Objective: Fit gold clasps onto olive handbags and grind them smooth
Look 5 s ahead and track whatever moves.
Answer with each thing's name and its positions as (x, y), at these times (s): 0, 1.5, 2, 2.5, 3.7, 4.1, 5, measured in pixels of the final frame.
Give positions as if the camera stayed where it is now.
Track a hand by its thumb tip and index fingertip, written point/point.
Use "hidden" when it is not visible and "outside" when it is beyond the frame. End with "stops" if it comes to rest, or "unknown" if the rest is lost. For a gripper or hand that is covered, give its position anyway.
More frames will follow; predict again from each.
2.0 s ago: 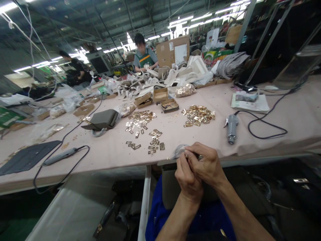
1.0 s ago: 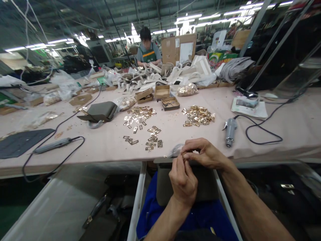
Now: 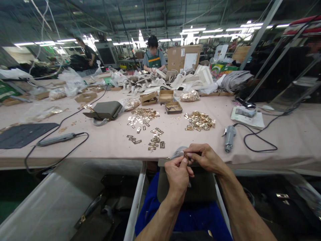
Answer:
gray corded electric tool: (229, 139) (195, 112) (191, 113) (189, 113) (192, 112) (209, 108) (207, 133)
olive handbag: (187, 183) (179, 165) (179, 162) (179, 159) (180, 159) (179, 171) (180, 180)
gold clasp plate: (186, 156) (182, 150) (181, 148) (181, 147) (181, 146) (180, 147) (180, 154)
left hand: (187, 157)/(192, 160) (182, 149)/(186, 154) unknown
right hand: (187, 156)/(183, 156) (194, 106)/(196, 107) (189, 108)/(191, 110) (188, 106)/(189, 111) (192, 104)/(193, 110) (205, 101)/(208, 105) (195, 126)/(202, 127)

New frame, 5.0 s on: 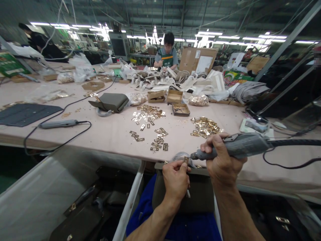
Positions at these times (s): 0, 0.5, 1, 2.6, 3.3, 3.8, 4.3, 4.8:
gray corded electric tool: (233, 147) (219, 147) (213, 144) (232, 120) (201, 116) stops
olive handbag: (183, 189) (183, 190) (183, 191) (188, 194) (187, 172) stops
gold clasp plate: (186, 161) (186, 161) (185, 162) (190, 157) (190, 156) stops
left hand: (187, 163)/(191, 165) (187, 163)/(191, 168) (187, 164)/(190, 169) (190, 161)/(192, 156) (191, 157)/(192, 158) (190, 155)/(191, 157) stops
right hand: (214, 136)/(220, 137) (193, 143)/(196, 145) (188, 147)/(191, 146) (224, 110)/(227, 114) (196, 109)/(201, 113) (196, 111)/(199, 115) stops

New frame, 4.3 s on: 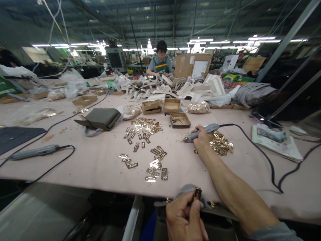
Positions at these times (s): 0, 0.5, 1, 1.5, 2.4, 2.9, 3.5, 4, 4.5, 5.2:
gray corded electric tool: (203, 132) (203, 131) (203, 131) (214, 125) (254, 170) (252, 172) (249, 172) (248, 177) (220, 166) (225, 166)
olive handbag: (196, 226) (196, 227) (196, 227) outside outside outside outside outside outside outside
gold clasp plate: (197, 195) (197, 194) (197, 194) (196, 190) (197, 194) (197, 195) (198, 199) (197, 198) (195, 198) (199, 207)
left hand: (199, 199)/(200, 198) (200, 197)/(202, 199) (200, 197)/(202, 198) (198, 191)/(203, 192) (199, 202)/(203, 199) (197, 204)/(203, 202) (203, 202)/(205, 204) (201, 202)/(204, 207) (197, 204)/(203, 203) (199, 207)/(201, 202)
right hand: (198, 123)/(201, 128) (199, 123)/(203, 128) (198, 122)/(202, 128) (210, 115)/(214, 120) (253, 193)/(261, 188) (247, 196)/(255, 190) (244, 198)/(253, 192) (243, 210)/(253, 203) (200, 206)/(208, 194) outside/(216, 220)

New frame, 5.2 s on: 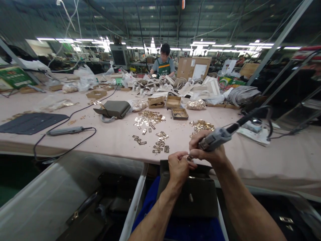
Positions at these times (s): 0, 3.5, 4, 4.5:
gray corded electric tool: (210, 143) (223, 145) stops
left hand: (189, 157)/(191, 156) (193, 194)/(187, 190) (198, 196)/(190, 193) (203, 195)/(195, 193)

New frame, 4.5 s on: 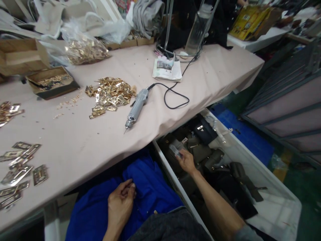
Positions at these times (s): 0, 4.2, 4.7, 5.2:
olive handbag with wrapped handle: hidden (191, 164) (198, 176) outside

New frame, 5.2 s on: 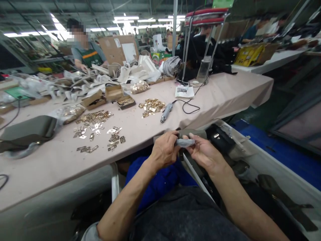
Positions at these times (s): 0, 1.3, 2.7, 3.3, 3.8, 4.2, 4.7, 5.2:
olive handbag with wrapped handle: (185, 142) (156, 168) (149, 164) (145, 165) (147, 165) (147, 169) stops
gold clasp plate: hidden hidden hidden hidden (141, 115) (137, 129) (141, 153) (148, 156)
left hand: (180, 143)/(180, 139) (145, 143)/(147, 151) (139, 154)/(142, 168) (144, 157)/(146, 166) (143, 159)/(146, 167) (143, 157)/(145, 165) (146, 156)/(145, 161) (147, 157)/(146, 161)

